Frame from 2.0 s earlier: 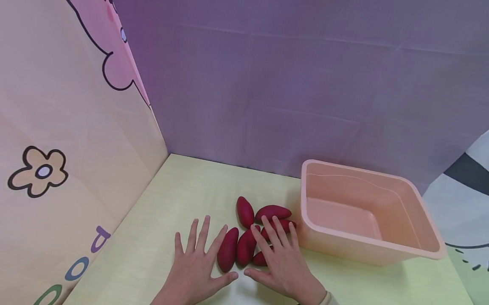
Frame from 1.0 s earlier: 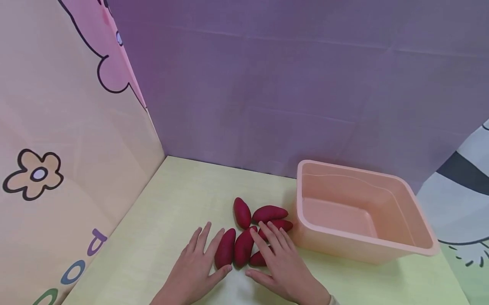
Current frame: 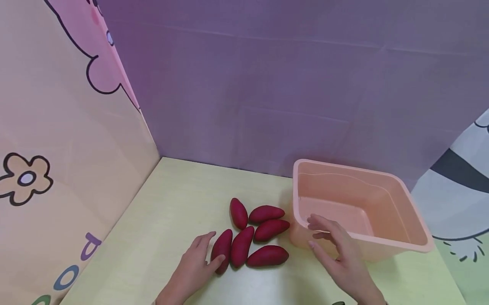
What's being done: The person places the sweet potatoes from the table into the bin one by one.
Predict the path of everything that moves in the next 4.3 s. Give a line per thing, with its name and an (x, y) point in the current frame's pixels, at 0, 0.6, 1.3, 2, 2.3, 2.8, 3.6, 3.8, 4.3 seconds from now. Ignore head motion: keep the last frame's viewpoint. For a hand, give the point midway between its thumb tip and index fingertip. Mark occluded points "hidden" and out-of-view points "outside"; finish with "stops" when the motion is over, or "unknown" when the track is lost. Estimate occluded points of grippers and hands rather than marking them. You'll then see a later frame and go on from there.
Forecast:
purple sweet potato: (222, 251) (222, 251) (222, 250) (221, 249) (222, 244) (234, 217) (281, 180) (302, 175) (354, 174)
left hand: (214, 243) (217, 244) (216, 245) (214, 246) (214, 243) (224, 218) (270, 180) (292, 175) (338, 173)
right hand: (301, 228) (404, 213) (425, 227) (415, 229) stops

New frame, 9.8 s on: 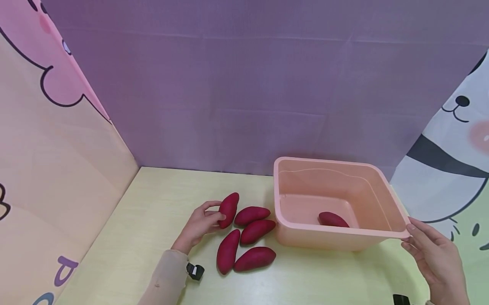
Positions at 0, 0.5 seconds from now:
purple sweet potato: (228, 210) (238, 195)
left hand: (218, 208) (225, 195)

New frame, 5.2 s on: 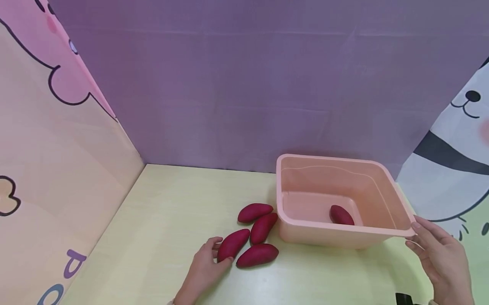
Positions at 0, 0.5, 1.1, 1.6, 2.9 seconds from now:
purple sweet potato: (233, 245) (233, 243) (228, 221) (242, 191) (351, 166)
left hand: (223, 245) (222, 243) (217, 222) (230, 192) (332, 164)

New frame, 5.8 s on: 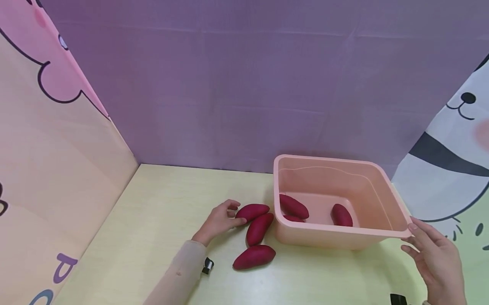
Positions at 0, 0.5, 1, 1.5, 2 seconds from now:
purple sweet potato: hidden (252, 212) (252, 212) (250, 211) (248, 201)

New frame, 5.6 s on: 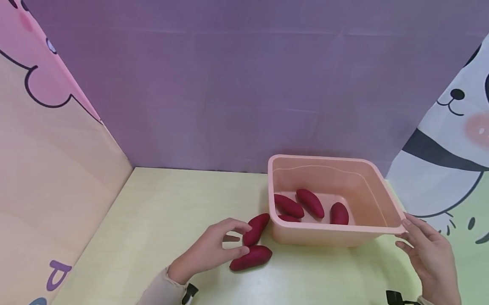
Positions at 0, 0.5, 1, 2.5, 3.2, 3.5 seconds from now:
purple sweet potato: (251, 258) (251, 258) (251, 257) (246, 245) (241, 212) (252, 196)

